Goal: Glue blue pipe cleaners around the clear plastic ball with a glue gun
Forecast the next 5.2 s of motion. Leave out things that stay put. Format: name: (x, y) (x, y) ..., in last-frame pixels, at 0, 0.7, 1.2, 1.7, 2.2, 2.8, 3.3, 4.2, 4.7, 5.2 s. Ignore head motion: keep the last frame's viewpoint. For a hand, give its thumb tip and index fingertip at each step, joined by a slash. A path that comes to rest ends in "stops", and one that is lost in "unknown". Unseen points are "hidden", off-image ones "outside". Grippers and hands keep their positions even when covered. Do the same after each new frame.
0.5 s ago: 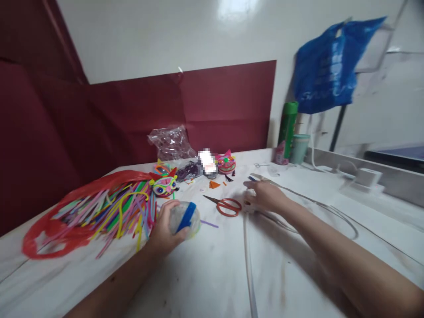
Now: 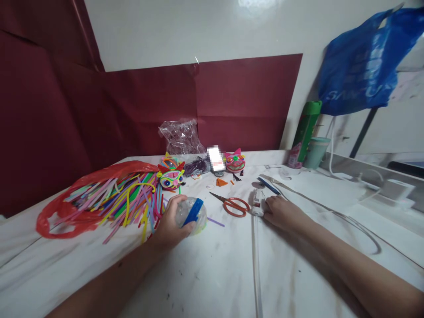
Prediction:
white hot glue gun: (259, 203) (241, 220) (236, 224) (238, 224) (241, 222) stops
right hand: (269, 212)/(267, 212) (247, 233)/(238, 235) (246, 239)/(242, 245) (245, 241)/(244, 245) (248, 241)/(247, 245) (249, 239)/(248, 244) stops

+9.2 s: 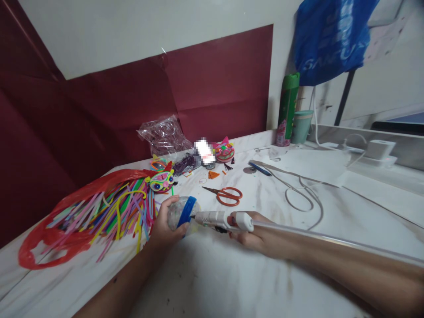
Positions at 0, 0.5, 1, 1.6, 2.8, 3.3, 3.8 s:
clear plastic ball with blue band: (184, 215) (184, 214) (184, 215) (185, 216) (180, 254) (145, 263) (137, 256)
white hot glue gun: (223, 221) (225, 220) (225, 218) (228, 208) (249, 191) stops
left hand: (187, 222)/(178, 200) (187, 221)/(177, 199) (186, 222)/(177, 200) (187, 223)/(178, 200) (167, 290)/(190, 227) outside/(168, 261) (121, 288)/(160, 254)
right hand: (235, 235)/(239, 238) (237, 234)/(239, 238) (237, 232)/(237, 238) (238, 217)/(235, 223) (184, 201)/(184, 206) (135, 212)/(132, 217) (112, 231)/(115, 233)

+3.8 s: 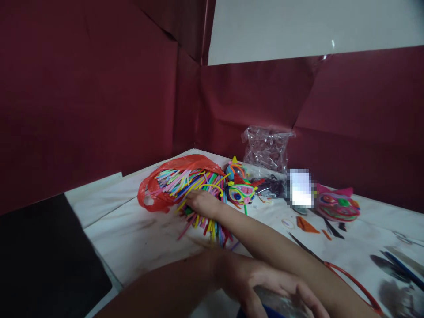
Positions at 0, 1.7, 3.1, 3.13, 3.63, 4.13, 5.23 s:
clear plastic ball with blue band: (275, 307) (291, 294) (294, 288) (295, 288) (291, 287) (283, 276) (291, 280)
blue pipe cleaner: hidden hidden outside outside (369, 306) (372, 284) (377, 273)
left hand: outside (289, 301)/(287, 257) (296, 297)/(294, 258) (297, 297)/(294, 258) (290, 291)/(291, 255) (291, 278)/(279, 246) (300, 284)/(283, 246)
right hand: (189, 205)/(189, 208) outside (337, 307)/outside (337, 307)/outside (329, 304)/(327, 304) (377, 294)/(382, 306) (336, 284)/(330, 272)

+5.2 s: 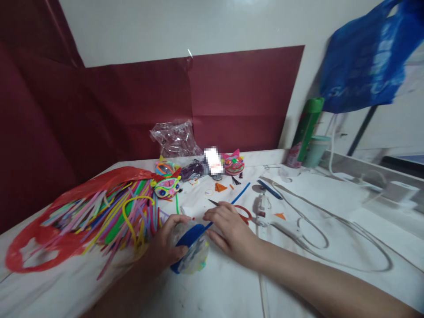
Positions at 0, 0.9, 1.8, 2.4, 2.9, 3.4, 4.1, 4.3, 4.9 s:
blue pipe cleaner: (225, 208) (232, 206) (236, 219) (238, 229) stops
left hand: (189, 247)/(187, 223) (189, 245)/(186, 221) (188, 246)/(186, 223) (190, 249)/(188, 223) (192, 253)/(190, 225) (187, 241)/(191, 224) (189, 258)/(193, 224) stops
right hand: (209, 230)/(204, 225) (209, 230)/(204, 227) (210, 232)/(206, 235) (208, 239)/(204, 246) (208, 240)/(208, 245) stops

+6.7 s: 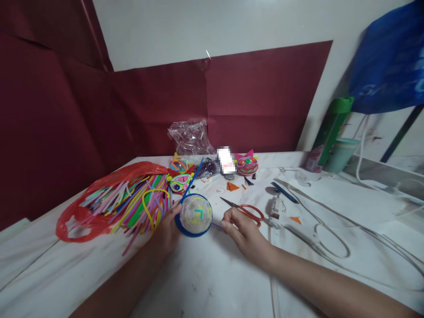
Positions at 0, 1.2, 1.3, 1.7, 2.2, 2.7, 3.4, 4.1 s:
clear plastic ball with blue band: (195, 216) (200, 217) (202, 218) (203, 220) (204, 221) (207, 222) stops
blue pipe cleaner: (190, 185) (195, 187) (200, 186) (200, 184) (247, 187) (236, 188) (234, 195) (235, 197)
left hand: (181, 205)/(186, 198) (188, 206)/(196, 201) (190, 207)/(195, 203) (193, 210)/(197, 204) (204, 232)/(199, 207) (207, 233)/(201, 208) (205, 233)/(201, 207) (205, 236)/(201, 207)
right hand: (222, 221)/(229, 229) (224, 220)/(222, 223) (221, 223)/(222, 227) (222, 224)/(223, 230) (211, 239)/(212, 210) (212, 236)/(213, 213) (212, 232)/(212, 216) (221, 229)/(223, 225)

